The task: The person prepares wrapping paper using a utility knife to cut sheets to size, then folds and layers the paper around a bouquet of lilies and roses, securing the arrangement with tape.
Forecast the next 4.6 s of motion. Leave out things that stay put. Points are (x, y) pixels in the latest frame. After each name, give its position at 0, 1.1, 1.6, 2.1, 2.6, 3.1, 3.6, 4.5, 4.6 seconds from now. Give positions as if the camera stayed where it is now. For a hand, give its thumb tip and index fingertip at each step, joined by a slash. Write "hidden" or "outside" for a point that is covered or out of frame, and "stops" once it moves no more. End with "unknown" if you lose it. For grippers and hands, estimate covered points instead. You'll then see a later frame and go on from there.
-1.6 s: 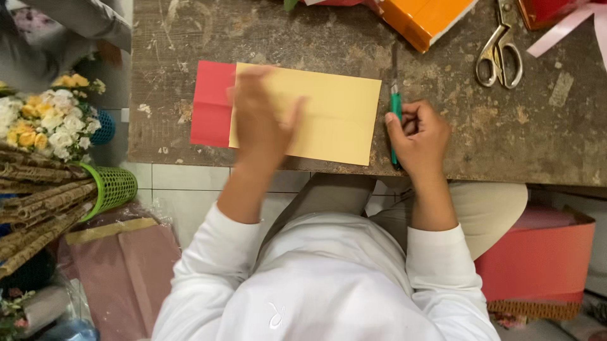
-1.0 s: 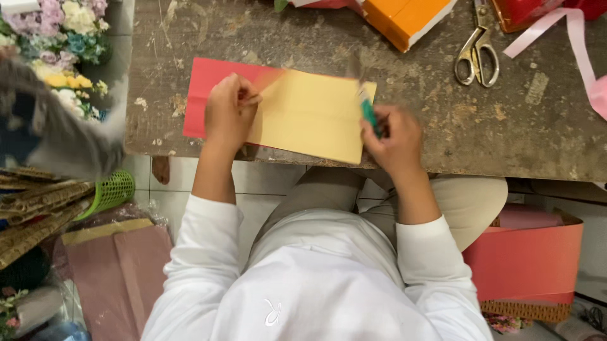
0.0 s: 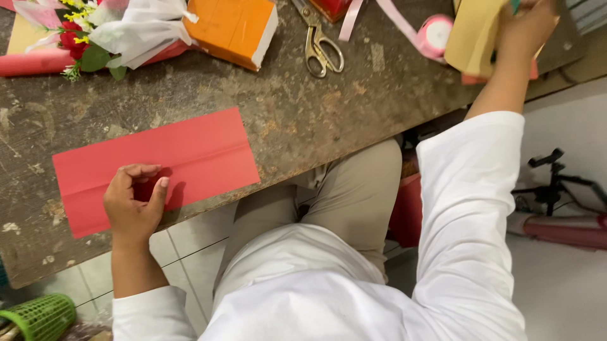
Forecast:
yellow wrapping paper sheet: (474, 36) hidden hidden (439, 91) stops
red wrapping sheet with yellow back: (159, 166) (158, 159) (153, 164) (175, 187) (177, 177) (178, 146) (175, 148) (154, 181) (154, 181)
red wrapping paper sheet: hidden (159, 158) (153, 164) (172, 189) (176, 177) (177, 147) (176, 148) (144, 126) (174, 134)
left hand: (162, 181)/(152, 175) (81, 188)/(59, 192) (142, 237)/(136, 235) (256, 243)/(255, 233) (223, 238)/(228, 221) (239, 204)/(241, 203) (244, 204)/(244, 206) (209, 216)/(216, 211) (209, 218)/(212, 209)
right hand: outside (210, 138)/(207, 115) (181, 211)/(177, 186) (241, 196)/(248, 173) (224, 225)/(230, 190) (230, 170)/(238, 135) (231, 171)/(239, 133) (196, 165)/(200, 137) (192, 114)/(206, 85)

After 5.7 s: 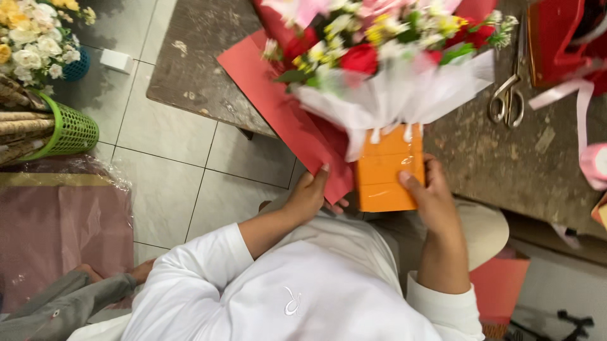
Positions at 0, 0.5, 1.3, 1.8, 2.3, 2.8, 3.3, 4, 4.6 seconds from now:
red wrapping sheet with yellow back: (280, 109) (276, 110) (274, 111) (264, 89) (257, 70) (256, 67) (254, 65) (248, 71) (249, 70)
lily and rose bouquet with orange base: (384, 81) (384, 108) (387, 123) (383, 119) (383, 121) (384, 124) (383, 125) (376, 122) (380, 116)
left hand: (326, 173)/(342, 185) (320, 171)/(334, 173) (319, 171)/(333, 165) (327, 183)/(325, 182) (349, 183)/(338, 180) (356, 177)/(345, 174) (351, 174)/(342, 167) (339, 182)/(329, 172) (341, 173)/(331, 162)
right hand: (402, 180)/(413, 161) (393, 196)/(408, 178) (395, 211)/(415, 191) (392, 210)/(415, 192) (391, 212)/(416, 192) (388, 214)/(416, 193) stops

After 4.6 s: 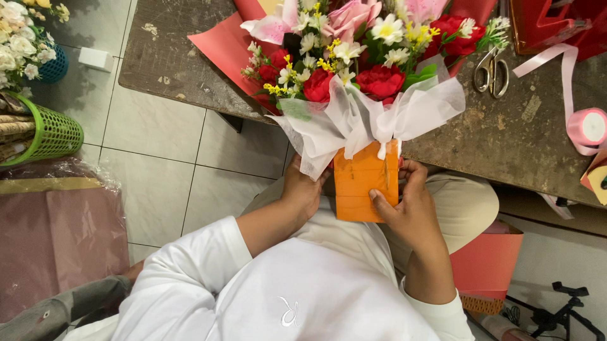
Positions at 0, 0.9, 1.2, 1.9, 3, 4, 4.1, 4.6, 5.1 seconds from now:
red wrapping sheet with yellow back: (228, 55) (228, 52) (226, 50) (222, 53) (70, 57) (333, 69) (336, 67) (403, 55) (408, 51)
lily and rose bouquet with orange base: (360, 90) (361, 78) (360, 79) (357, 80) (263, 80) (288, 124) (287, 124) (278, 58) (286, 48)
left hand: (329, 157)/(318, 147) (334, 164)/(328, 153) (330, 156)/(324, 150) (317, 144)/(304, 139) (259, 155)/(240, 155) (276, 150)/(248, 146) (278, 153)/(248, 150) (269, 157)/(269, 153) (268, 151)/(266, 152)
right hand: (373, 196)/(402, 170) (381, 194)/(404, 170) (380, 195)/(404, 170) (374, 195)/(397, 169) (317, 182)/(326, 147) (269, 154)/(283, 131) (275, 148)/(284, 122) (292, 149)/(298, 121) (293, 147)/(298, 124)

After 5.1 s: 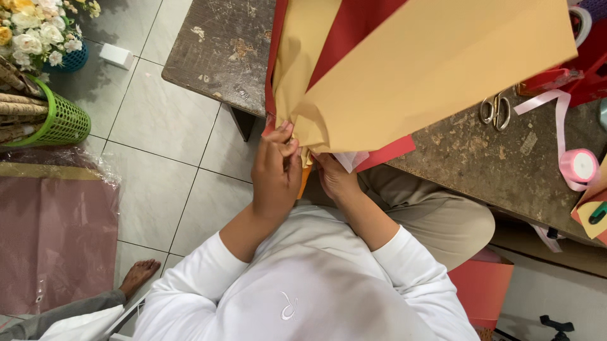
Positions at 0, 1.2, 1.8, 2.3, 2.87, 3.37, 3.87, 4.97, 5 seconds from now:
red wrapping sheet with yellow back: (432, 76) (403, 95) (384, 94) (381, 92) (396, 89) (402, 76) (401, 72) (437, 88) (437, 88)
lily and rose bouquet with orange base: (322, 62) (290, 67) (286, 184) (287, 184) (288, 184) (314, 171) (302, 48) (340, 44) (343, 44)
left hand: (299, 149)/(298, 149) (286, 153)/(277, 156) (275, 149)/(271, 153) (273, 149)/(267, 159) (299, 162)/(276, 154) (295, 156)/(278, 156) (292, 157)/(279, 160) (297, 160)/(288, 162) (296, 160)/(288, 162)
right hand: (312, 153)/(318, 133) (301, 161)/(317, 137) (291, 173)/(297, 147) (280, 160)/(296, 137) (303, 151)/(302, 133) (317, 205)/(320, 187) (482, 7)/(514, 0) (518, 51)/outside (517, 54)/(589, 5)

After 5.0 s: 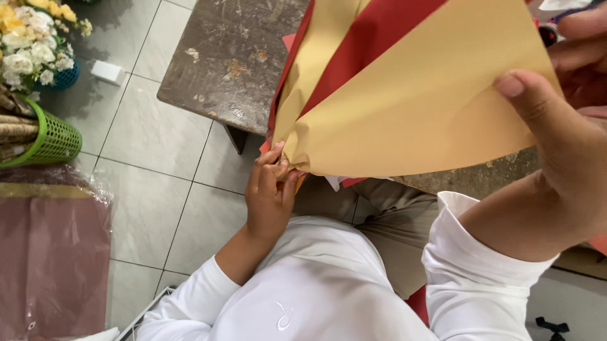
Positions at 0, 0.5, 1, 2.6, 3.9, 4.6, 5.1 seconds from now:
red wrapping sheet with yellow back: (429, 104) (421, 105) (267, 70) (214, 90) (344, 84) (354, 93) (372, 98)
lily and rose bouquet with orange base: (337, 62) (333, 53) (317, 68) (276, 71) (343, 144) (354, 139) (350, 142)
left hand: (295, 174)/(287, 176) (290, 173)/(281, 178) (264, 169)/(259, 181) (248, 168)/(226, 182) (290, 160)/(272, 154) (292, 159)/(275, 159) (288, 164)/(278, 164)
right hand: (502, 74)/(565, 30) outside/(602, 73) (579, 94)/(576, 96) (591, 118)/(600, 128) (338, 229)/(326, 224) (293, 162)/(305, 155) (297, 153)/(307, 144)

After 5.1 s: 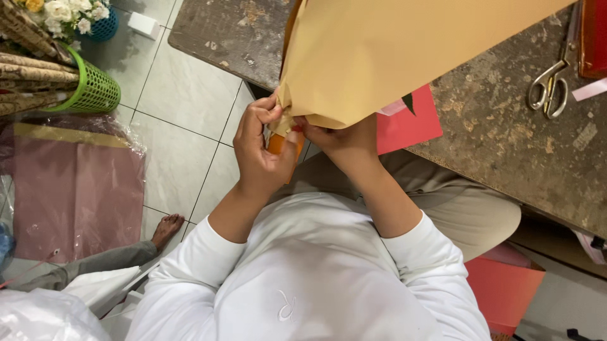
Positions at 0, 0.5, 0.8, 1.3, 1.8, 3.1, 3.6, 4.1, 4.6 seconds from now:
red wrapping sheet with yellow back: (398, 52) (419, 63) (433, 78) (441, 63) (443, 54) (476, 75) (453, 123) (461, 107) (441, 105)
lily and rose bouquet with orange base: (365, 106) (297, 153) (299, 155) (304, 155) (303, 157) (368, 10) (404, 35) (391, 31) (384, 37)
left hand: (291, 127)/(280, 126) (289, 119)/(282, 122) (290, 119)/(281, 127) (293, 121)/(288, 126) (292, 119)/(285, 122) (327, 152)/(318, 139) (337, 156)/(341, 148) (333, 148)/(337, 147) (333, 148)/(336, 146)
right hand: (303, 115)/(316, 106) (303, 124)/(316, 108) (306, 126)/(319, 113) (305, 126)/(314, 113) (304, 128)/(310, 115) (342, 142)/(344, 132) outside outside/(564, 99) (589, 58)/(558, 73)

